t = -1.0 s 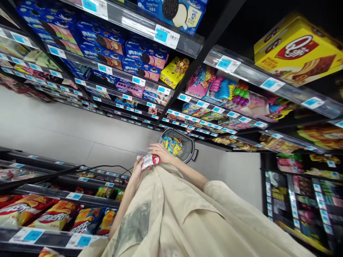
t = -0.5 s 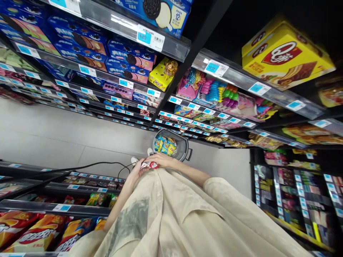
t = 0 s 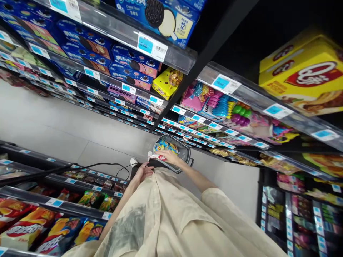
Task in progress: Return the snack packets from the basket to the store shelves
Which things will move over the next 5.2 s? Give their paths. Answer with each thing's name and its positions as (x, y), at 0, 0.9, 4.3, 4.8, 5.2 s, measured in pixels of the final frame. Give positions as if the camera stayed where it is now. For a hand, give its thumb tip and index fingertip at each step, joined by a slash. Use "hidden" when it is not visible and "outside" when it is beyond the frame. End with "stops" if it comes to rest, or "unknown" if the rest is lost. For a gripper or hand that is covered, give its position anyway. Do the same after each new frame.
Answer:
red and white snack packet: (158, 157) (170, 126) hidden hidden hidden
blue Lay's chip bag: hidden hidden hidden (157, 156) (138, 155)
left hand: (148, 163)/(150, 163) (158, 176)/(159, 175) (159, 169)/(158, 168) (155, 175)/(157, 174) (136, 166)/(135, 161)
right hand: (162, 159)/(155, 155) (174, 128)/(176, 127) unknown

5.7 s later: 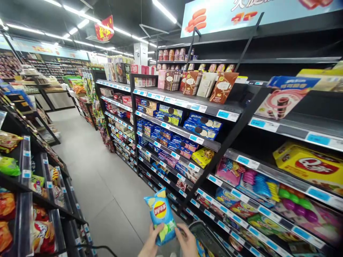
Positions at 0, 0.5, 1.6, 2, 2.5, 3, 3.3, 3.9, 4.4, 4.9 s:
blue Lay's chip bag: (161, 216) (155, 213) (188, 233) (191, 233) (193, 233) (191, 231) (191, 231) (191, 230) (190, 231) (197, 227)
left hand: (162, 222)/(162, 216) (156, 219)/(156, 213) (168, 237)/(168, 233) (166, 238)/(164, 233) (167, 238)/(166, 234) (167, 237)/(167, 232) (168, 238)/(167, 233) (167, 237)/(167, 235) (175, 252)/(180, 231) (192, 237)/(187, 218)
right hand: (175, 229)/(174, 226) (176, 223)/(175, 224) (191, 226)/(194, 221) (194, 225)/(197, 223) (195, 225)/(200, 224) (194, 224)/(199, 223) (195, 224)/(199, 223) (194, 223)/(198, 222) (195, 223)/(196, 223) (207, 223)/(204, 221)

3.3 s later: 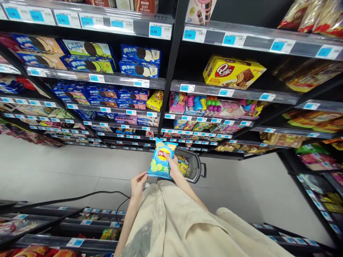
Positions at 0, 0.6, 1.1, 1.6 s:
left hand: (148, 174)/(147, 172) (147, 174)/(148, 173) (156, 176)/(154, 165) (163, 162)/(157, 154)
right hand: (162, 154)/(166, 151) (161, 154)/(165, 151) (163, 154)/(165, 152) (170, 148)/(168, 148)

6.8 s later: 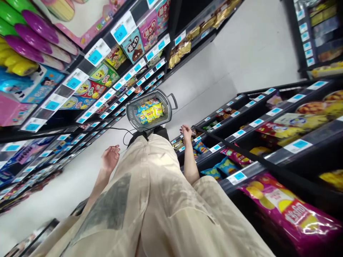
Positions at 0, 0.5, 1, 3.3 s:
right hand: (182, 126)/(182, 125) (164, 120)/(165, 118) (155, 118)/(162, 114) (160, 129)/(165, 119)

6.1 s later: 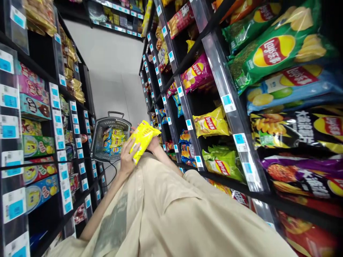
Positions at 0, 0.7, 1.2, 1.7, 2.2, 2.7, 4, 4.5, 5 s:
yellow Lay's chip bag: (141, 139) (158, 137) (168, 131) (177, 126) (185, 121) (185, 121) hidden hidden hidden
yellow Lay's chip bag: hidden (119, 140) (119, 140) (119, 140) (119, 140) (119, 140) (123, 141) (133, 140) (136, 127)
left hand: (139, 151)/(140, 143) (149, 154)/(149, 154) (151, 153)/(152, 156) (151, 151)/(152, 156) (150, 146)/(152, 146) (128, 141)/(126, 143) (127, 141)/(126, 142) (138, 144)/(134, 146) (142, 138)/(142, 136)
right hand: (149, 125)/(142, 128) (159, 140)/(163, 137) unknown

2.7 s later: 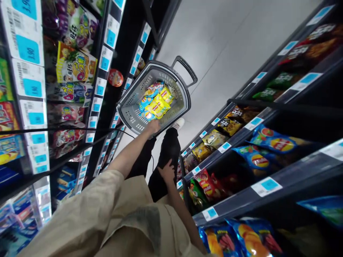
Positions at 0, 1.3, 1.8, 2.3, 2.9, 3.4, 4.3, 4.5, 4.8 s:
yellow Lay's chip bag: (158, 108) (157, 120) (152, 188) outside hidden hidden hidden outside outside
left hand: (162, 127)/(159, 126) (161, 124)/(160, 123) (152, 207)/(145, 196) outside outside outside unknown
right hand: (159, 168)/(172, 161) (170, 155)/(175, 150) (158, 189)/(150, 180) unknown

